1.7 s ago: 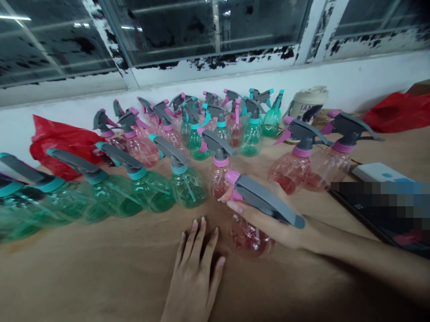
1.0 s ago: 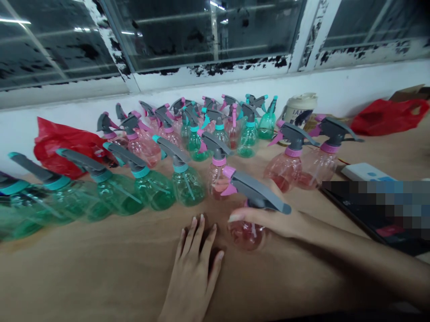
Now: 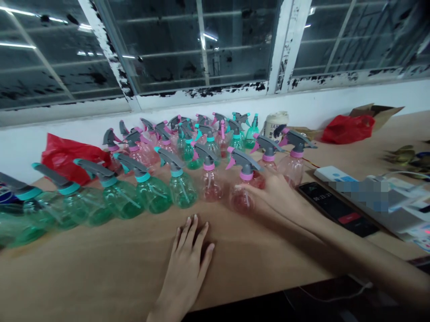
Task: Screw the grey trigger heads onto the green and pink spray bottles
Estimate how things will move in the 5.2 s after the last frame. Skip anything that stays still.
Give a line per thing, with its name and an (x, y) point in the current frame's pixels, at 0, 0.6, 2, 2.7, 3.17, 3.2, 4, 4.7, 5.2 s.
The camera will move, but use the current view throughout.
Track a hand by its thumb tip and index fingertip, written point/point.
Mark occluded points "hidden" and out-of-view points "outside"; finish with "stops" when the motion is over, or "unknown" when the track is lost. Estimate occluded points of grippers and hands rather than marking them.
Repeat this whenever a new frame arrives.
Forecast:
pink spray bottle with grey trigger: (244, 187) (236, 171) (237, 163) stops
pink spray bottle with grey trigger: (266, 164) (266, 164) (272, 185) (271, 199) (246, 199) (244, 198) (233, 195) (231, 199) (230, 198)
right hand: (241, 184)/(245, 171) (232, 166)/(242, 161) (265, 187)/(276, 178) (258, 183)/(253, 165) (230, 183)/(228, 183) (229, 182)/(226, 182) (222, 179)/(224, 188) (220, 187)/(222, 191) (220, 188)/(215, 186)

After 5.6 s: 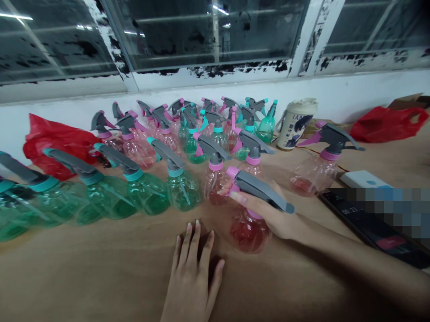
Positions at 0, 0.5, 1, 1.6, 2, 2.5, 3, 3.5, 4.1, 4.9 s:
right hand: (232, 202)/(231, 201) (234, 196)/(240, 208) (235, 196)/(247, 209) (233, 200)/(250, 210) (234, 198)/(236, 203) (234, 197)/(239, 205) (234, 199)/(240, 202) (234, 197)/(244, 206) (234, 198)/(230, 198) (235, 196)/(241, 202)

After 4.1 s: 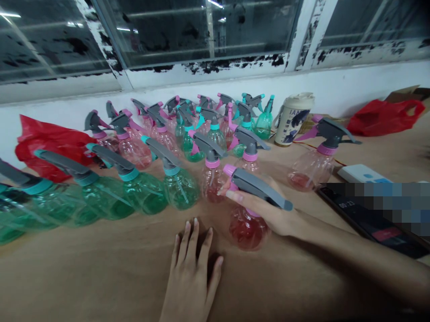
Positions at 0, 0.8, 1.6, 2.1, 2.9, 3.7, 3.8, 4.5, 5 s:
pink spray bottle with grey trigger: (249, 219) (250, 218) (250, 218) (249, 218) (251, 221) (250, 222) (252, 222) (292, 181) (281, 166)
right hand: (230, 196)/(226, 196) (231, 194)/(238, 199) (231, 194)/(234, 198) (229, 194)/(240, 200) (226, 205)/(223, 196) (232, 223)/(235, 182) (237, 227)/(241, 184) (291, 176)/(294, 168) (277, 157)/(284, 153)

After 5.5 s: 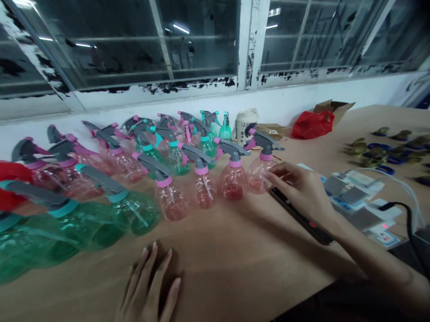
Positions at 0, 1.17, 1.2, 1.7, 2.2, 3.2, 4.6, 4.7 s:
pink spray bottle with grey trigger: (262, 168) (241, 222) (239, 223) (223, 232) (213, 235) (188, 243) stops
right hand: (265, 174)/(267, 175) (243, 209)/(241, 197) (240, 211)/(238, 199) (217, 228)/(213, 194) unknown

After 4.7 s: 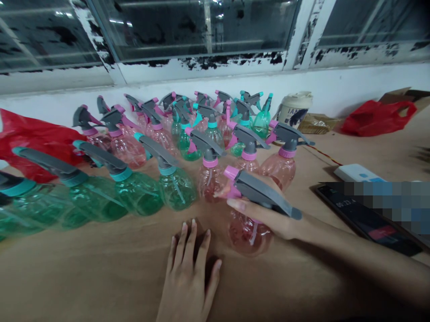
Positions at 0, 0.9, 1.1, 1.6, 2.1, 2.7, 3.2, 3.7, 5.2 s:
right hand: (230, 206)/(229, 200) (229, 209)/(220, 193) (231, 209)/(222, 193) (231, 207)/(238, 207) (230, 209)/(225, 197) (232, 209)/(225, 197) (232, 207)/(237, 206) (233, 210)/(227, 198) (232, 209)/(231, 204)

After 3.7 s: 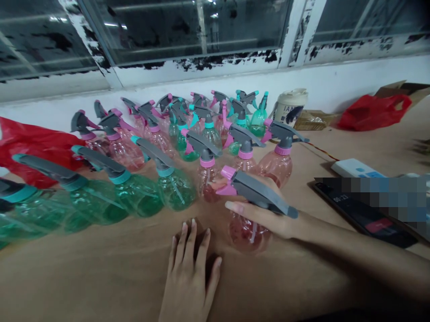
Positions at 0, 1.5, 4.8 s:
pink spray bottle with grey trigger: (250, 221) (251, 222) (315, 157)
left hand: (211, 258)/(209, 232) (212, 258)/(210, 231) (196, 268)/(196, 240)
right hand: (229, 208)/(224, 197) (228, 207)/(228, 202) (306, 215)/(303, 191)

